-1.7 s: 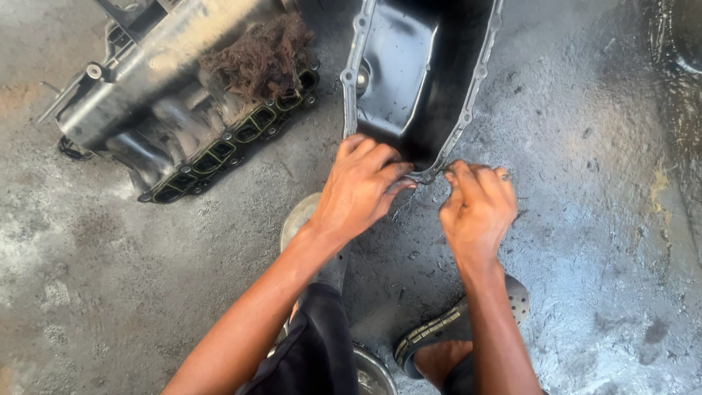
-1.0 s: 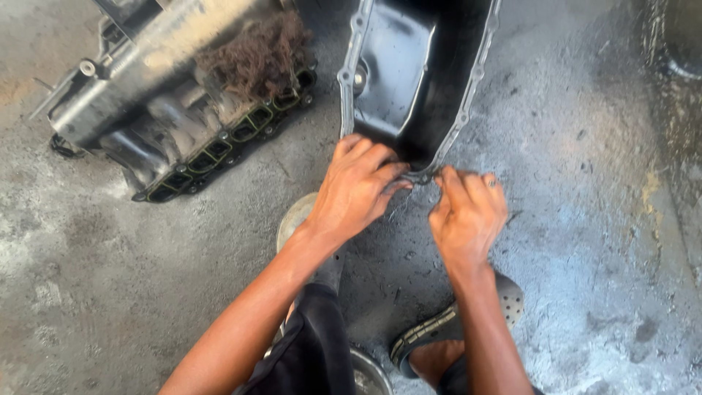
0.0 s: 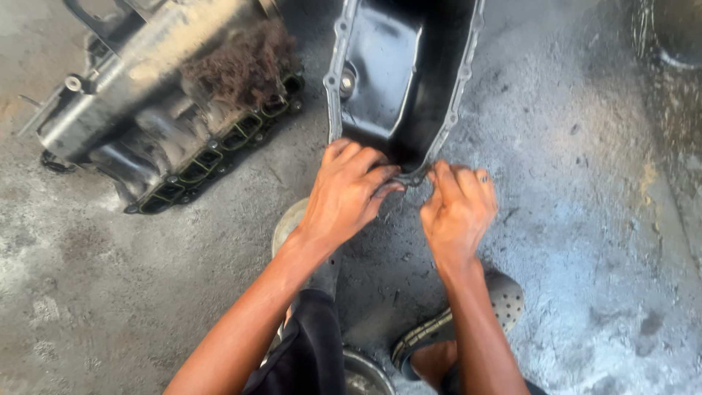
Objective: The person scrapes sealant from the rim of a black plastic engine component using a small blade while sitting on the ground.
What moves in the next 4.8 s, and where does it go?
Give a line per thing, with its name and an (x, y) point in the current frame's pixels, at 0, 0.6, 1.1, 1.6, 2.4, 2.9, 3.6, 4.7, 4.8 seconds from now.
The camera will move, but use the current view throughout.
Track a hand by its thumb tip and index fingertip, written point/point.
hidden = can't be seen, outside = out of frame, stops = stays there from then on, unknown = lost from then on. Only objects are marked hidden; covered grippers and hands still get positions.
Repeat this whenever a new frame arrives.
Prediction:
black oil pan: (410, 53) (406, 50) (395, 45) (395, 42) (400, 46) (403, 44) (407, 39) (497, 49) (497, 49)
small scraper blade: (430, 168) (428, 169) (420, 177) (440, 143) (445, 141) (428, 174) (464, 207) (454, 243) (448, 244)
left hand: (399, 189)/(396, 171) (396, 189)/(394, 171) (391, 192)/(391, 170) (392, 193)/(392, 171) (393, 193)/(391, 173) (392, 191)/(390, 172) (406, 164)/(407, 144) (479, 161)/(543, 140) (510, 170)/(573, 142)
right hand: (433, 178)/(434, 166) (439, 179)/(435, 164) (440, 183)/(434, 164) (445, 167)/(440, 152) (450, 159)/(445, 145) (441, 174)/(434, 162) (463, 214)/(465, 206) (478, 226)/(470, 220) (468, 224)/(459, 218)

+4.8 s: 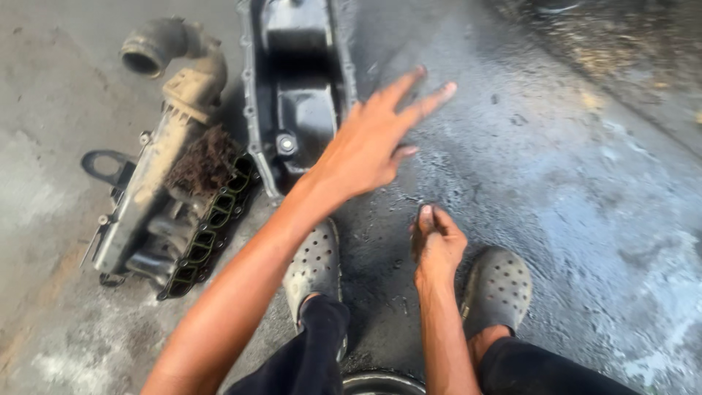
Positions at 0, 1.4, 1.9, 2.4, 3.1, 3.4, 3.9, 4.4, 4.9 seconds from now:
black oil pan: (299, 82) (291, 90) stops
small scraper blade: (416, 234) (349, 180) (352, 166) (345, 189) (347, 182) (350, 181) (346, 187) (347, 185) (349, 181)
left hand: (394, 151)/(429, 107) (292, 202)/(297, 216) (293, 204)/(297, 210) (294, 203)/(297, 199) stops
right hand: (424, 209)/(417, 207) (369, 188)/(353, 168) (374, 188)/(354, 165) (367, 196)/(346, 175) stops

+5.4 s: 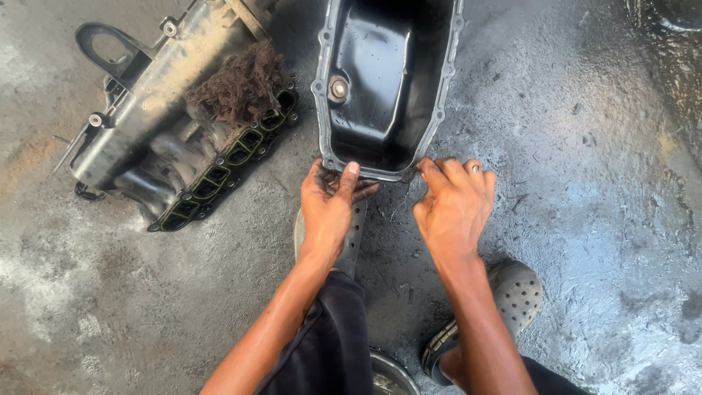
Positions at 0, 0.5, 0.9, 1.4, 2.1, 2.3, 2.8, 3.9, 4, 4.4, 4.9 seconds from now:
small scraper blade: (418, 167) (424, 160) (419, 169) (417, 171) (422, 164) (416, 175) (412, 176) (442, 119) (420, 151) (441, 119) (444, 119)
right hand: (439, 186)/(424, 157) (443, 179)/(430, 154) (432, 188)/(428, 161) (435, 188)/(426, 161) (437, 188)/(429, 159) (428, 194)/(425, 166) (412, 187)/(416, 177) (455, 141)/(443, 127) (443, 155)/(429, 141) (448, 127)/(446, 116) (464, 126)/(448, 120)

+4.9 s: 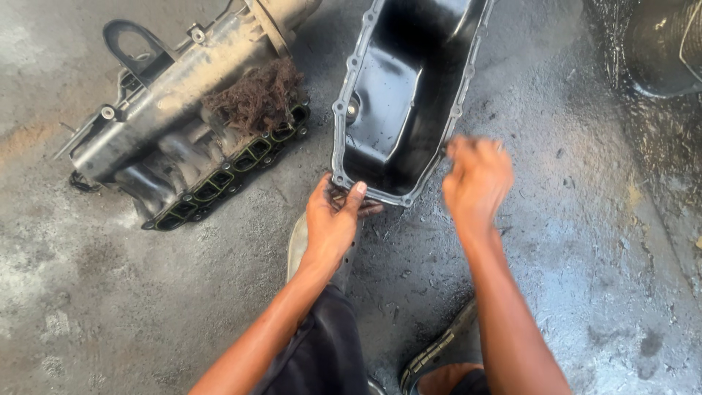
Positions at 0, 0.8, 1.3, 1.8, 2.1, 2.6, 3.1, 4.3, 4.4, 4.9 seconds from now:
black oil pan: (415, 72) (426, 78) (416, 75) (423, 75) (428, 74) (426, 79) stops
small scraper blade: (446, 148) (447, 155) (451, 129) (448, 143) (422, 183) (399, 213) (430, 181) (425, 186) stops
left hand: (361, 182)/(359, 178) (360, 182)/(356, 177) (351, 181)/(345, 172) (354, 179)/(346, 165) (356, 177)/(350, 167) (355, 179)/(349, 168) (360, 183)/(355, 173) stops
right hand: (464, 156)/(450, 149) (469, 153)/(454, 143) (468, 139)/(460, 128) (469, 149)/(456, 139) (432, 195)/(422, 182) (417, 217)/(408, 205) (436, 202)/(431, 185) (435, 195)/(432, 184) stops

